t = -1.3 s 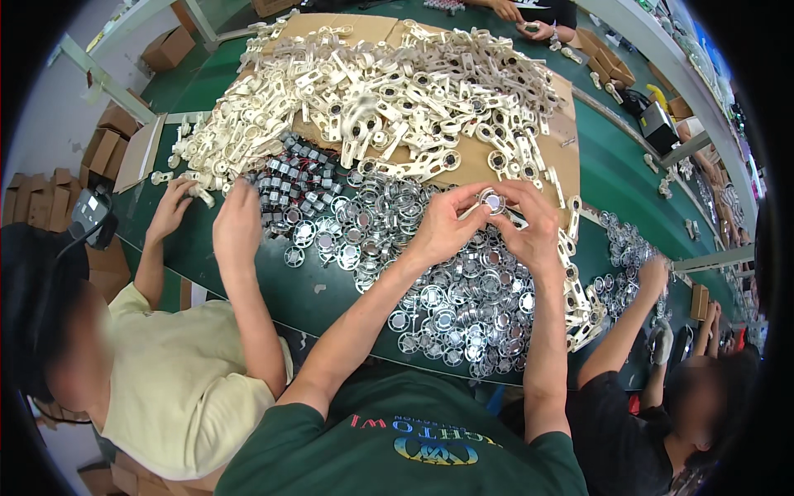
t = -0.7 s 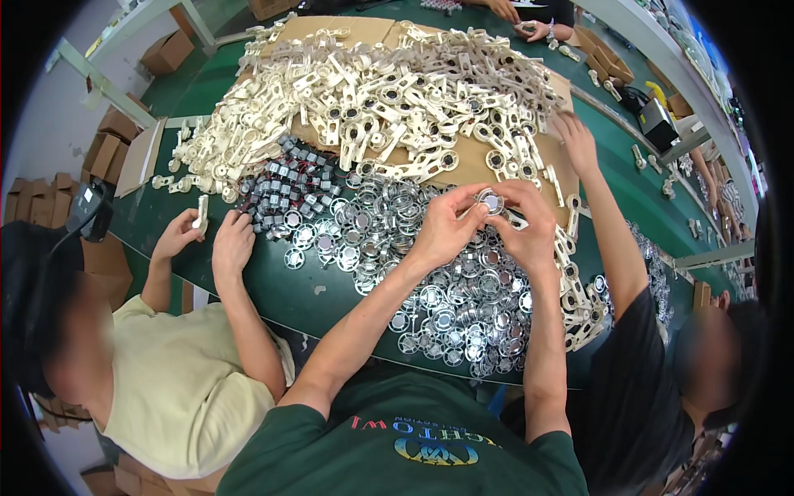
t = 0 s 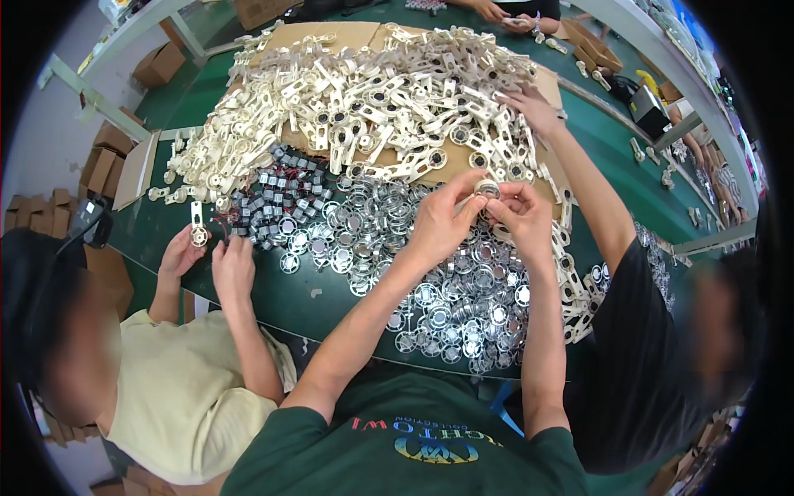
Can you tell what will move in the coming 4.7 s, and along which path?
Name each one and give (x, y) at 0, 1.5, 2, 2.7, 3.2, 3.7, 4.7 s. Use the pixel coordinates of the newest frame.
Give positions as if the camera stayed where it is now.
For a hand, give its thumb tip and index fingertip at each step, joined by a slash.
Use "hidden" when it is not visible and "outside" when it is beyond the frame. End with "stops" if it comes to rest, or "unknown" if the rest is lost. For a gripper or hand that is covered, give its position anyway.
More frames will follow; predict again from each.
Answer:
cream plastic arm: hidden hidden hidden (464, 200) (458, 187) (456, 185) (458, 204)
round chrome cap: hidden hidden (486, 218) (483, 200) (485, 202) (483, 196) (473, 198)
left hand: (480, 200)/(479, 174) (487, 225)/(483, 200) (462, 195)/(463, 191) (478, 197)/(477, 196) (473, 197)/(460, 164) (473, 198)/(461, 163) (473, 215)/(468, 181)
right hand: (490, 203)/(495, 192) (508, 213)/(510, 202) (493, 229)/(496, 209) (482, 218)/(480, 182) (482, 219)/(482, 184) (474, 212)/(479, 180) (488, 214)/(474, 183)

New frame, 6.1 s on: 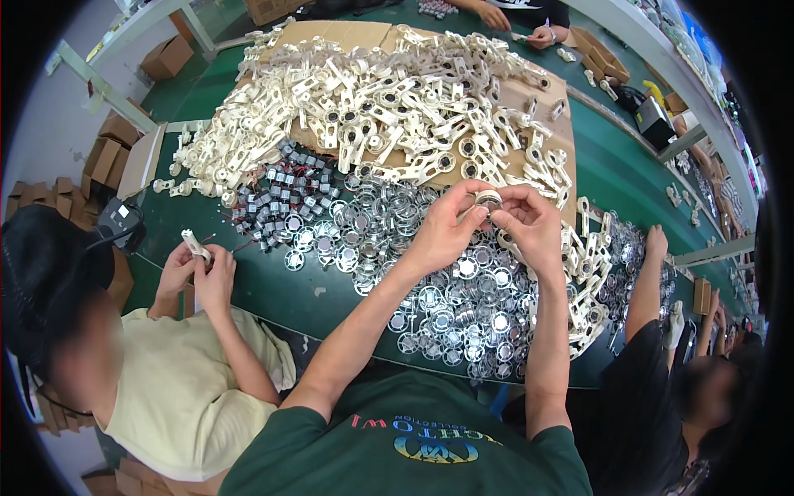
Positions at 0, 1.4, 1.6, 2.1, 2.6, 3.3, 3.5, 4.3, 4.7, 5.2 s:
cream plastic arm: (488, 197) (673, 211) stops
cream plastic arm: hidden (473, 152) (481, 152) (486, 192) (484, 214) (482, 230) (483, 231) (509, 215) (633, 208) (633, 208)
round chrome cap: hidden (497, 219) (518, 211) (518, 207) (497, 206) (495, 208) (496, 210) (505, 211) hidden hidden
left hand: (489, 204)/(493, 188) (490, 200)/(482, 174) (491, 196)/(476, 146) (488, 209)/(490, 173) (485, 227)/(492, 191) (486, 214)/(497, 193) (487, 210)/(499, 197) (498, 207)/(507, 196) (491, 184)/(491, 182) (508, 241)/(492, 225)
right hand: (492, 214)/(498, 195) (496, 231)/(496, 215) (515, 222)/(518, 199) (522, 211)/(523, 193) (498, 223)/(505, 193) (496, 221)/(499, 194) (496, 223)/(500, 196) (507, 216)/(513, 202) (549, 203)/(548, 193) (519, 252)/(519, 247)

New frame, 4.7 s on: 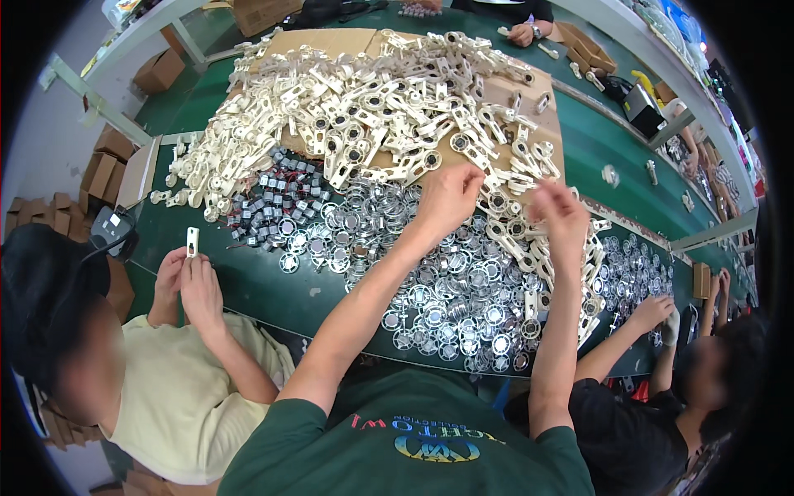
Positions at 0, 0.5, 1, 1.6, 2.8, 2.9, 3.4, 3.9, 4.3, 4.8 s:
cream plastic arm: hidden hidden (446, 173) (457, 197) (446, 188) (446, 188) (452, 194) stops
left hand: (479, 179)/(479, 177) (500, 234)/(484, 220) (456, 179)/(446, 164) (457, 186)/(464, 177) (451, 199)/(447, 164) (453, 200)/(449, 164) (459, 206)/(458, 172) (456, 217)/(464, 183) (457, 217)/(468, 185) (462, 201)/(470, 192)
right hand: (537, 194)/(536, 184) (511, 244)/(510, 239) (483, 236)/(488, 230) (566, 180)/(582, 170) (477, 206)/(474, 192) (487, 192)/(484, 175) (471, 209)/(474, 177) (466, 215)/(460, 182) stops

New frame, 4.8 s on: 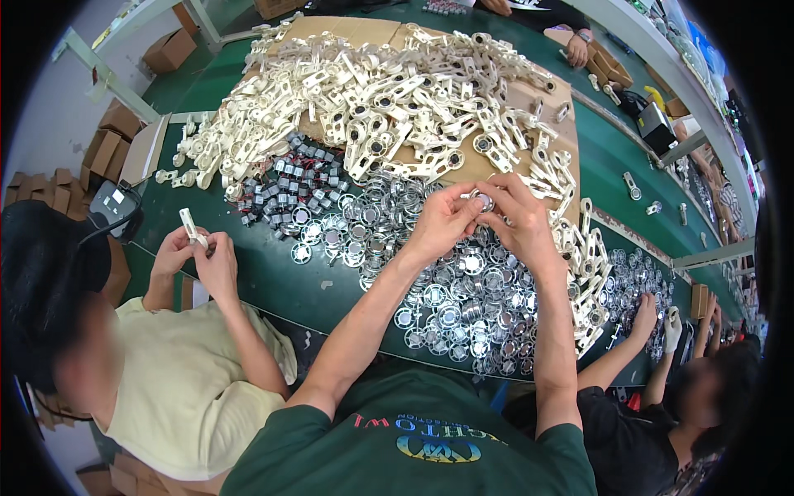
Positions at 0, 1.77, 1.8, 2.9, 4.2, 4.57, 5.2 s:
cream plastic arm: hidden (495, 198) (494, 198) (483, 209) (497, 201) (505, 205) hidden
round chrome cap: hidden (517, 208) (517, 209) (501, 202) (497, 207) (514, 200) hidden
left hand: (483, 203)/(490, 194) (503, 199)/(502, 170) (501, 201)/(500, 169) (489, 223)/(497, 187) (494, 213)/(499, 193) (495, 202)/(496, 176) (485, 198)/(500, 183)
right hand: (487, 215)/(482, 187) (528, 210)/(517, 193) (531, 209)/(518, 192) (502, 218)/(507, 189) (502, 218)/(506, 198) (533, 204)/(535, 194) (518, 204)/(520, 194)

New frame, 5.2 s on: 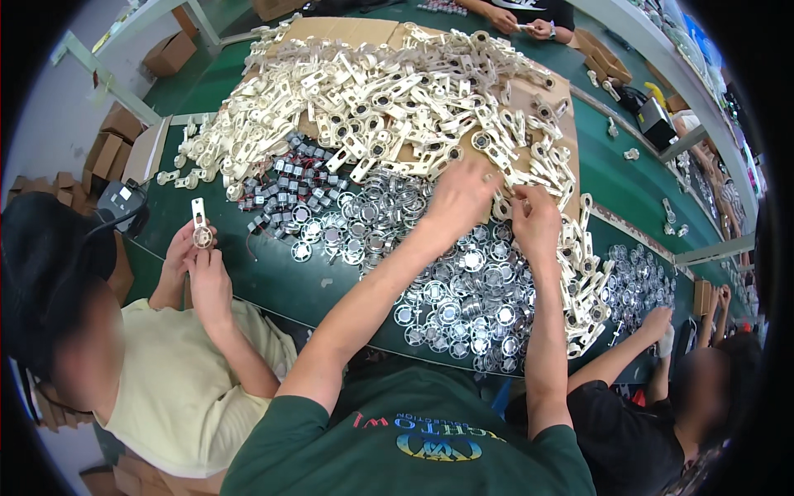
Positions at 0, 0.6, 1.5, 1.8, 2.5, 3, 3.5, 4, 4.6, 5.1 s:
cream plastic arm: hidden (434, 152) (463, 196) (467, 199) (463, 205) (465, 198) (489, 199) (650, 169) hidden hidden
round chrome cap: hidden (451, 184) (478, 194) (482, 198) (476, 202) (476, 204) (489, 206) (641, 160) hidden hidden
left hand: (481, 194)/(496, 179) (452, 168)/(432, 131) (466, 206)/(474, 177) (470, 213)/(477, 184) (464, 217)/(477, 186) (476, 209)/(480, 194) (488, 209)/(492, 194) (500, 238)/(501, 226) (537, 247)/(551, 223) (521, 207)/(517, 195)
right hand: (515, 200)/(516, 190) (460, 191)/(457, 168) (484, 208)/(482, 189) (489, 213)/(486, 184) (488, 218)/(481, 187) (490, 220)/(476, 190) (492, 217)/(499, 192) (569, 205)/(572, 189) (488, 292)/(497, 264) (523, 248)/(541, 220)

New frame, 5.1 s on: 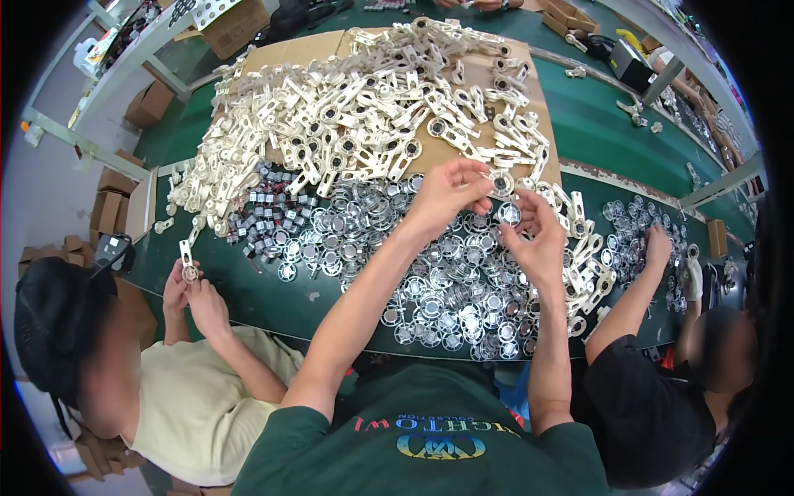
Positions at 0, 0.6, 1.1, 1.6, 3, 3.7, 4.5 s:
cream plastic arm: (495, 184) (471, 197) (449, 208) (447, 210) (630, 161) stops
round chrome cap: (509, 215) (506, 204) (486, 204) (483, 205) hidden hidden hidden
cream plastic arm: hidden hidden hidden hidden hidden (474, 195) (458, 194)
round chrome cap: hidden hidden hidden hidden hidden (518, 210) (481, 204)
left hand: (489, 185)/(486, 173) (481, 207)/(486, 182) (475, 216)/(485, 189) (477, 219)/(487, 191) (522, 236)/(519, 233) (482, 216)/(474, 183) (473, 208)/(469, 178)
right hand: (503, 226)/(517, 193) (495, 218)/(508, 189) (486, 221)/(490, 192) (484, 222)/(483, 194) (540, 218)/(541, 209) (513, 223)/(517, 198) (481, 225)/(487, 208)

